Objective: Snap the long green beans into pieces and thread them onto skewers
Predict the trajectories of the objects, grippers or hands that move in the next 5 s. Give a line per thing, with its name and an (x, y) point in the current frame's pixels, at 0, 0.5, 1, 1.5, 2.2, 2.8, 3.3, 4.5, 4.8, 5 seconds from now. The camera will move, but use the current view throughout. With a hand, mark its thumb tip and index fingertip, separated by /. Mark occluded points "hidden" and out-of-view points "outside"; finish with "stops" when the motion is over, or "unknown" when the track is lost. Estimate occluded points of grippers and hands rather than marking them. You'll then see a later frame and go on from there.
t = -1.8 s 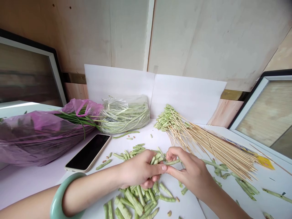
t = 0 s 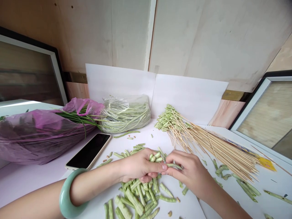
handful of green bean pieces: (156, 158) (159, 176) (148, 156) (151, 159) (155, 159) (152, 159) (151, 158) (149, 152) hidden hidden
partly snapped green bean: (172, 165) (188, 163) (161, 156) (159, 167) (169, 167) (170, 153) (160, 164) (174, 147) (170, 147) hidden
left hand: (173, 172)/(161, 172) (176, 195)/(159, 200) (161, 152)/(156, 156) (164, 161)/(159, 162) (172, 170)/(159, 173) (167, 156)/(164, 165) (166, 152)/(161, 162) (160, 151)/(159, 151) (161, 192)/(162, 154) (162, 187)/(162, 152)
right hand: (164, 167)/(168, 170) (185, 161)/(187, 175) (168, 158)/(157, 159) (165, 163)/(162, 154) (161, 168)/(172, 182) (172, 149)/(162, 153) (165, 165)/(165, 163) (175, 143)/(167, 145) (173, 146)/(166, 144) (171, 148)/(164, 147)

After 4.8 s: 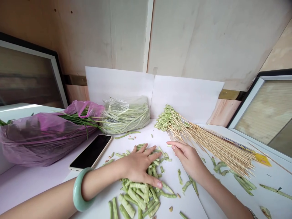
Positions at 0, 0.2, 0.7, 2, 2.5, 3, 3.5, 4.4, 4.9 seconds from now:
long green bean: (128, 134) (128, 134) (128, 134) (127, 134) (130, 133) (162, 148) (165, 156) (172, 185) (172, 147)
left hand: (162, 188)/(163, 153) (163, 183)/(163, 151) (161, 167)/(161, 145) (125, 138)/(122, 134) (130, 139)/(128, 134) (157, 148)/(155, 156) (163, 159)/(159, 164) (166, 183)/(165, 179) (156, 145)/(156, 155)
right hand: (173, 145)/(166, 143) (171, 147)/(165, 146) (171, 151)/(173, 152) (165, 156)/(163, 155) (165, 154)/(163, 155) (168, 151)/(164, 142) (169, 156)/(161, 156) (169, 178)/(179, 185) (177, 148)/(168, 148)

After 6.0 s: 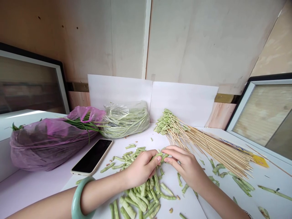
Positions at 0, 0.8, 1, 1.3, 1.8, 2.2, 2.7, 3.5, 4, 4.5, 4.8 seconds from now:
long green bean: (164, 156) (163, 165) (162, 174) (167, 183) (165, 188) (165, 176) (172, 154) (162, 154) (160, 157) (165, 158) (170, 154)
left hand: (165, 155)/(159, 165) (171, 170)/(158, 177) (170, 183)/(154, 182) (168, 182)/(157, 183) (162, 177)/(154, 182) (162, 174)/(156, 179) (151, 140)/(147, 152) (158, 157)/(158, 160) (156, 156)/(156, 160) (164, 174)/(159, 178) (173, 209)/(163, 203)
right hand: (165, 156)/(162, 156) (165, 168)/(176, 174) (164, 176)/(175, 180) (165, 175)/(176, 177) (159, 168)/(171, 176) (162, 165)/(171, 175) (170, 149)/(174, 161) (162, 155)/(161, 162) (159, 157)/(160, 166) (163, 154)/(162, 161) (169, 148)/(166, 152)

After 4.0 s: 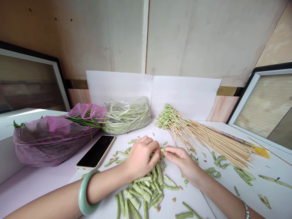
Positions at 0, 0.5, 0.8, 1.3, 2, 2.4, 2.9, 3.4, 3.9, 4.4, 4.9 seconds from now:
long green bean: (163, 150) (167, 152) (172, 147) (167, 146) hidden hidden hidden hidden hidden hidden hidden
bamboo skewer: hidden hidden hidden hidden hidden hidden hidden (227, 118) (242, 122) (201, 135) (184, 136)
left hand: (159, 150)/(158, 154) (167, 166)/(162, 170) (177, 198)/(166, 193) (176, 200)/(166, 193) (171, 197)/(173, 192) (161, 161)/(165, 164) (167, 163)/(165, 164) (155, 141)/(156, 142) (146, 148)/(150, 146) (152, 152)/(157, 151) (136, 126)/(134, 128)
right hand: (162, 151)/(163, 159) (165, 147)/(165, 154) (171, 141)/(168, 145) (168, 144)/(166, 141) (196, 126)/(193, 130) (206, 138)/(207, 136) unknown

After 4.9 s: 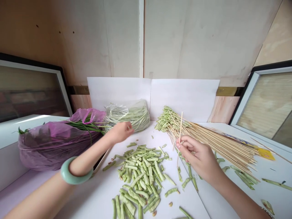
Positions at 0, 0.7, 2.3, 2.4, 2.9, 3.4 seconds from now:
bamboo skewer: (180, 139) (180, 141) (177, 148) stops
left hand: (134, 130)/(132, 131) (111, 149)/(103, 139) unknown
right hand: (178, 145)/(179, 148) (178, 149)/(178, 152) (175, 152)/(176, 155) stops

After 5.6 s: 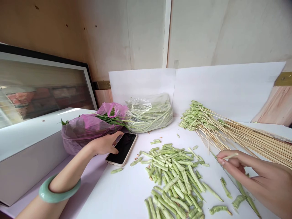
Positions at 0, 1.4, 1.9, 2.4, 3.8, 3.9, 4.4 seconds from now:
bamboo skewer: hidden hidden hidden (257, 145) (254, 157) (258, 168) (250, 190)
short green bean piece: hidden hidden hidden hidden (174, 152) (175, 154) (182, 161)
left hand: (117, 152)/(123, 135) (123, 145)/(122, 137) (124, 134)/(125, 137) (130, 130)/(129, 137) (172, 155)/(174, 157) (177, 157)/(175, 158) (189, 164)/(180, 160)

